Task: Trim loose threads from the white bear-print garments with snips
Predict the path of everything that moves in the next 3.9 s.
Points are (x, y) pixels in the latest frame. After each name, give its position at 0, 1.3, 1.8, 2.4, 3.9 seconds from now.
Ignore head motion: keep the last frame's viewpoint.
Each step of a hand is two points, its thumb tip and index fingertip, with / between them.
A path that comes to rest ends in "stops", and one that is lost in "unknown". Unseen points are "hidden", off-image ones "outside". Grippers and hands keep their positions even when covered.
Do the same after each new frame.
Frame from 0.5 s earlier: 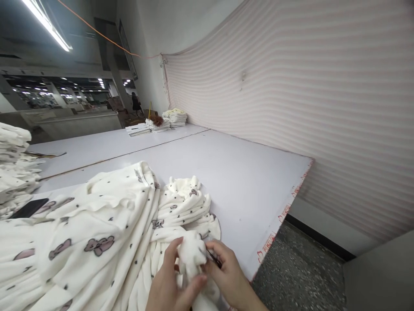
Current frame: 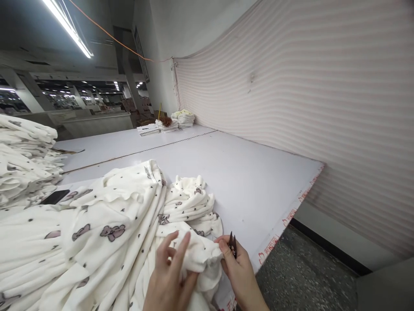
black thread snips: (233, 245) (224, 286) (229, 260) (222, 255) (234, 232)
white bear-print garment: (197, 254) (205, 257) (205, 258) (203, 260) hidden
left hand: (188, 263)/(192, 243) (197, 268)/(208, 268) (203, 264)/(209, 259) (210, 253)/(211, 257) (220, 283)/(210, 266)
right hand: (220, 239)/(215, 246) (221, 293)/(212, 287) (221, 260)/(216, 258) (214, 248)/(212, 254) (227, 227)/(225, 240)

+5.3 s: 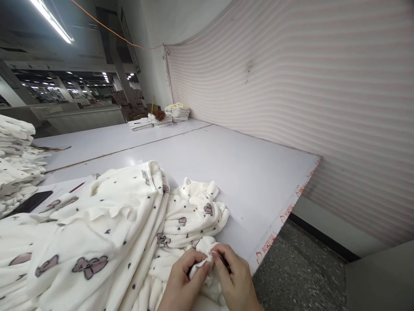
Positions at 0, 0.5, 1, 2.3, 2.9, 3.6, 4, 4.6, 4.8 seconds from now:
black thread snips: (224, 260) (220, 263) (230, 267) (244, 230) (242, 254) (233, 265) (228, 265) (234, 272) (235, 274)
white bear-print garment: hidden hidden hidden (224, 225) (216, 252) (213, 267) (214, 272) stops
left hand: (211, 260)/(210, 265) (208, 258)/(210, 257) (206, 267)/(211, 259) (220, 258)/(224, 236) (214, 270)/(214, 268) (213, 255)/(217, 262) (222, 265)/(222, 266) (219, 266)/(221, 265) (220, 268)/(223, 266)
right hand: (215, 252)/(210, 255) (214, 261)/(210, 253) (220, 266)/(216, 266) (234, 227)/(233, 232) (237, 256)/(230, 255) (220, 264)/(212, 256) (225, 264)/(216, 254) (222, 270)/(217, 267) (223, 272)/(219, 274)

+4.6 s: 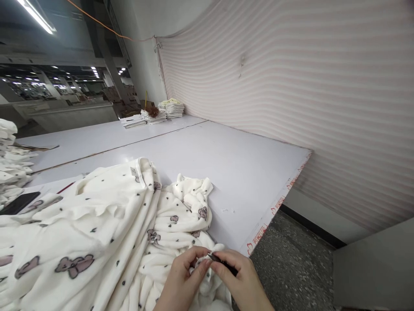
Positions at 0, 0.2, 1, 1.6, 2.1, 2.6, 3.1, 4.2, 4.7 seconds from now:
black thread snips: (223, 263) (224, 265) (250, 240) (249, 238) (250, 278) (238, 264) (234, 250) (209, 182) (227, 244)
white bear-print garment: hidden hidden (217, 241) (218, 238) (218, 253) (215, 259) (215, 262) hidden hidden
white bear-print garment: hidden hidden (196, 191) (196, 191) (196, 191) (196, 191) (196, 191) (192, 193) (201, 228)
left hand: (209, 258)/(211, 258) (209, 260)/(213, 258) (206, 256)/(212, 254) (222, 266)/(225, 254) (208, 273)/(217, 273) (212, 251)/(216, 248) (216, 253)/(217, 257) (204, 259)/(205, 256) unknown
right hand: (211, 261)/(207, 259) (212, 264)/(208, 265) (237, 237)/(236, 233) (243, 228)/(241, 242) (242, 274)/(236, 256) (231, 256)/(225, 249) (226, 248)/(223, 249) (203, 181)/(204, 179) (214, 245)/(211, 234)

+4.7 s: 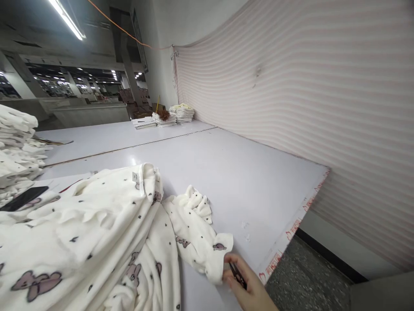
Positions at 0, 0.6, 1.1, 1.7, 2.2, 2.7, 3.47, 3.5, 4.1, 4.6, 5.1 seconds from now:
black thread snips: (237, 275) (233, 240) (238, 258) (218, 257) (223, 250) (219, 259) (211, 203) (213, 203) (216, 212) (219, 227) (214, 242)
white bear-print garment: (207, 249) (208, 234) (209, 244) (200, 257) (205, 266) (202, 262) hidden hidden hidden hidden hidden
white bear-print garment: hidden hidden hidden hidden hidden hidden (201, 211) (201, 211) (201, 218) (203, 238) (199, 232)
right hand: (222, 273)/(219, 259) (225, 233)/(223, 240) (223, 253)/(224, 240) (208, 253)/(206, 255) (215, 241)/(216, 251) (210, 256)/(205, 253) (208, 200)/(209, 203) (208, 201)/(209, 205) (213, 218)/(205, 212) (210, 226)/(209, 234) (209, 246)/(204, 237)

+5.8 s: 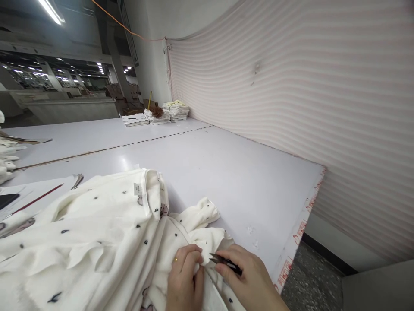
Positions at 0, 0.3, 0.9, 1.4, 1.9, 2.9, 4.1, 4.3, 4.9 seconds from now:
black thread snips: (225, 263) (226, 263) (214, 254) (224, 248) (219, 253) (237, 232) (216, 250) (217, 241) (224, 258)
white bear-print garment: (207, 246) (207, 247) (199, 252) (206, 252) (205, 260) hidden hidden hidden hidden
white bear-print garment: (199, 213) (199, 213) (199, 213) (199, 213) (199, 213) (206, 235) (201, 243) (202, 242) (205, 249)
left hand: (194, 262)/(202, 265) (194, 261)/(202, 264) (201, 246)/(200, 248) (206, 247)/(205, 251) (209, 253)/(209, 257) (207, 253)/(211, 256) (205, 244)/(206, 246) (205, 245)/(205, 239) (206, 246)/(209, 257)
right hand: (218, 263)/(212, 258) (217, 263)/(211, 258) (204, 252)/(203, 244) (214, 248)/(212, 244) (215, 253)/(211, 258) (226, 229)/(227, 243) (207, 251)/(203, 245) (210, 239)/(209, 253) (216, 257)/(211, 253)

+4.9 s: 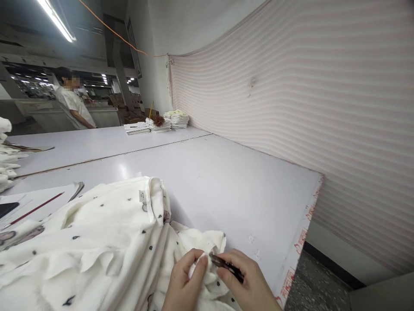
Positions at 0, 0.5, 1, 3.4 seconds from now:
black thread snips: (226, 266) (221, 258) (223, 257) (223, 286)
left hand: (208, 255)/(210, 265) (204, 252)/(205, 253) (197, 250)/(200, 243) outside
right hand: (218, 265)/(213, 261) (211, 254)/(209, 251) (215, 257)/(210, 243) outside/(211, 290)

